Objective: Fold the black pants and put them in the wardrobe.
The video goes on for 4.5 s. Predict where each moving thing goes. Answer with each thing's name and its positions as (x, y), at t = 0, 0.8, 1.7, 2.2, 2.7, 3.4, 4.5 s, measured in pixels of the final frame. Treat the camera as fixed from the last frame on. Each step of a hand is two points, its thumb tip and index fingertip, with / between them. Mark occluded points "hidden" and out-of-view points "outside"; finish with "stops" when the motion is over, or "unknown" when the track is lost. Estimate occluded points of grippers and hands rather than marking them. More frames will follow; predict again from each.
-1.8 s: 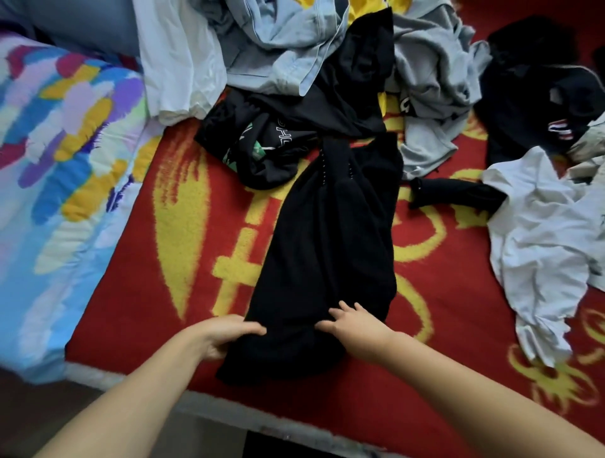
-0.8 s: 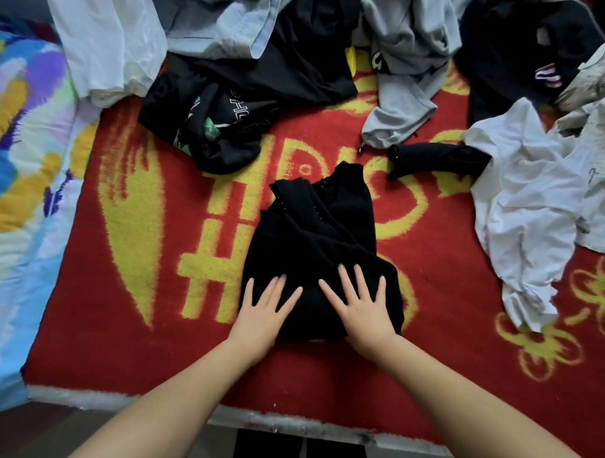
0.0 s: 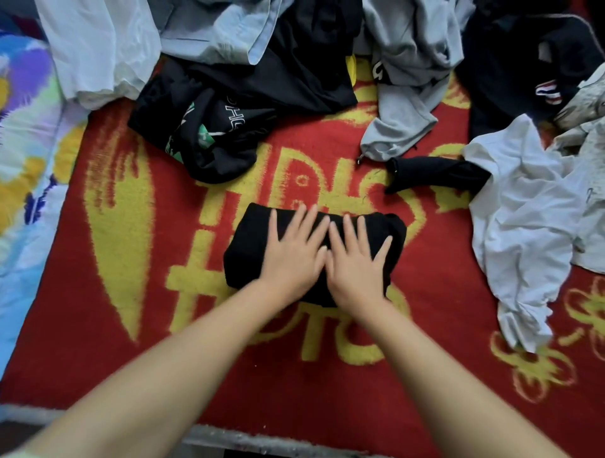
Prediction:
black pants: (315, 253) (318, 258) (157, 319) hidden hidden hidden outside
left hand: (321, 245)/(320, 215) (279, 317)/(299, 266) (66, 392)/(89, 302) unknown
right hand: (329, 250)/(335, 221) (340, 330)/(324, 273) (267, 303)/(195, 256) unknown

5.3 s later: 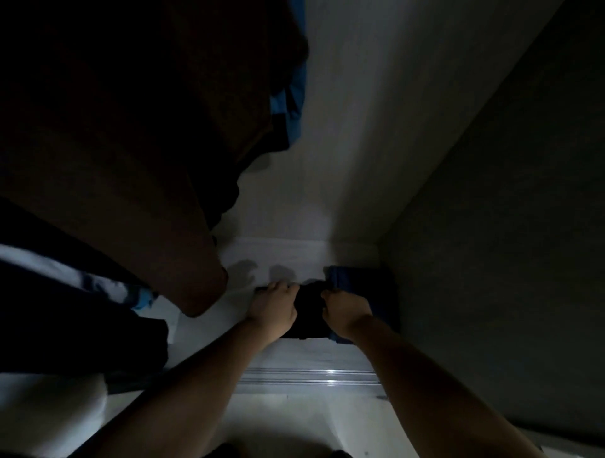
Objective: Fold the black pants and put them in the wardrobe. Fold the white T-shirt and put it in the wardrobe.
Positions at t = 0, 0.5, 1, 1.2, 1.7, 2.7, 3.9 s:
left hand: (292, 299)/(296, 282) (330, 279)/(324, 278) (506, 338)/(481, 343) outside unknown
right hand: (325, 302)/(325, 294) (381, 289)/(390, 299) (583, 414)/(576, 411) outside unknown

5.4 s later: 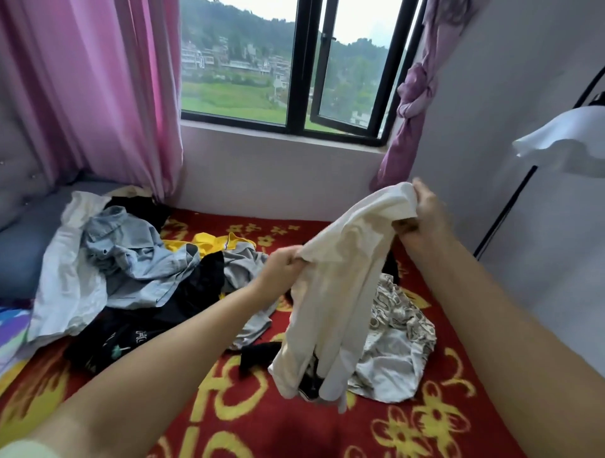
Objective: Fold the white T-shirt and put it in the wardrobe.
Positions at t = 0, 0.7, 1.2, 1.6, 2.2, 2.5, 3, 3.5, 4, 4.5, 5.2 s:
white T-shirt with letter print: (336, 293) (307, 332) (279, 331) (288, 309) (319, 327) (320, 311) (297, 316) (303, 307) (270, 303) (240, 276) (201, 310)
left hand: (303, 259)/(306, 274) (321, 265)/(318, 264) (290, 211)/(302, 195) (268, 201)/(270, 178) (231, 224)/(212, 235) (235, 186)/(243, 192) (289, 191)/(296, 198) (306, 222)/(317, 191) (320, 187)/(319, 191) (227, 153)/(226, 158) (145, 185)/(139, 195)
right hand: (409, 180)/(401, 191) (343, 218)/(335, 221) (283, 265)/(290, 275) (362, 271)/(359, 277) (389, 254)/(377, 252) (409, 207)/(391, 214) (333, 190)/(324, 206) (318, 208)/(296, 203) (294, 270)/(295, 252) (325, 253)/(322, 266) (291, 244)/(291, 252)

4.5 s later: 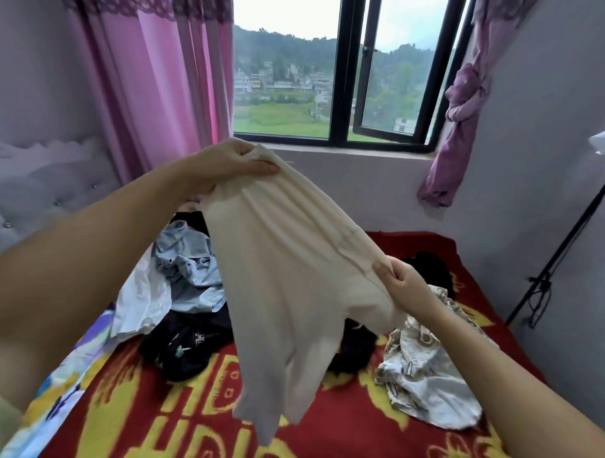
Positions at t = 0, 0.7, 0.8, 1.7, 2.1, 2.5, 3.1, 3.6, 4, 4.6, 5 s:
white T-shirt with letter print: (288, 283) (247, 312) (230, 283) (248, 433) (248, 443) (254, 440) (255, 431) (252, 437) (241, 417) (238, 398) (255, 453)
left hand: (278, 169)/(277, 173) (207, 201)/(202, 210) (187, 170)/(185, 173) outside outside outside outside outside outside outside outside
right hand: (371, 261)/(369, 274) (337, 253)/(337, 261) (324, 236)/(319, 241) (368, 443)/(355, 445) (319, 412)/(321, 409) (341, 406)/(344, 412) (326, 413)/(327, 415) outside outside outside/(270, 444) outside

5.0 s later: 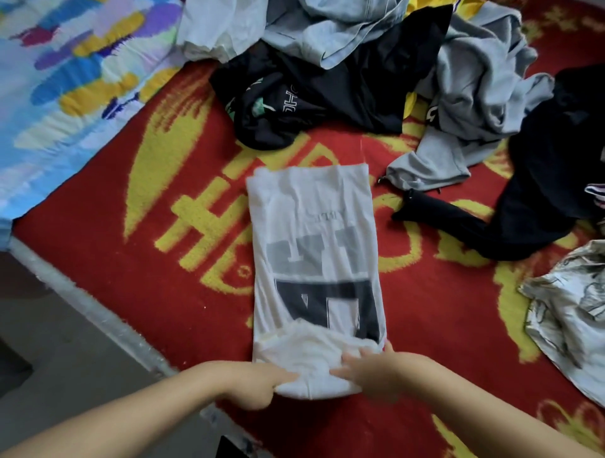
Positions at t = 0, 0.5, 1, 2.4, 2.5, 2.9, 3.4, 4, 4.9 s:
white T-shirt with letter print: (317, 283) (314, 288) (310, 285) (307, 262) (306, 265) (294, 265) outside hidden outside
left hand: (260, 388)/(291, 381) (286, 331)/(288, 292) (267, 363)/(298, 330) (278, 306)/(295, 266) (272, 299)/(297, 264) (227, 273)/(271, 231) outside unknown
right hand: (371, 381)/(338, 365) (352, 331)/(337, 294) (365, 341)/(336, 324) (351, 297)/(329, 259) (342, 284)/(323, 254) (348, 253)/(307, 219) outside unknown

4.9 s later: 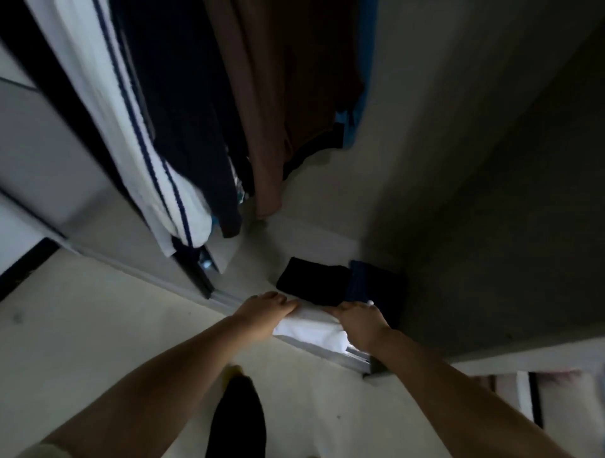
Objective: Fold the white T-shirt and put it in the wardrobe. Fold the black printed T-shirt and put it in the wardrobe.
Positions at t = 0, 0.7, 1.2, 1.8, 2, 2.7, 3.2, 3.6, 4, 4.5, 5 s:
white T-shirt with letter print: (312, 326) (316, 247) (315, 275) (321, 251) (321, 251) hidden hidden hidden hidden hidden hidden
left hand: (272, 320)/(297, 296) (296, 246)/(312, 238) (291, 286)/(309, 272) (320, 254)/(324, 242) (324, 241)/(329, 228) (419, 335)/(434, 319) outside outside outside outside outside
right hand: (355, 326)/(325, 303) (334, 261)/(330, 243) (327, 297)/(323, 274) (328, 259)/(336, 251) (335, 249)/(344, 242) (459, 376)/(462, 385) outside outside unknown

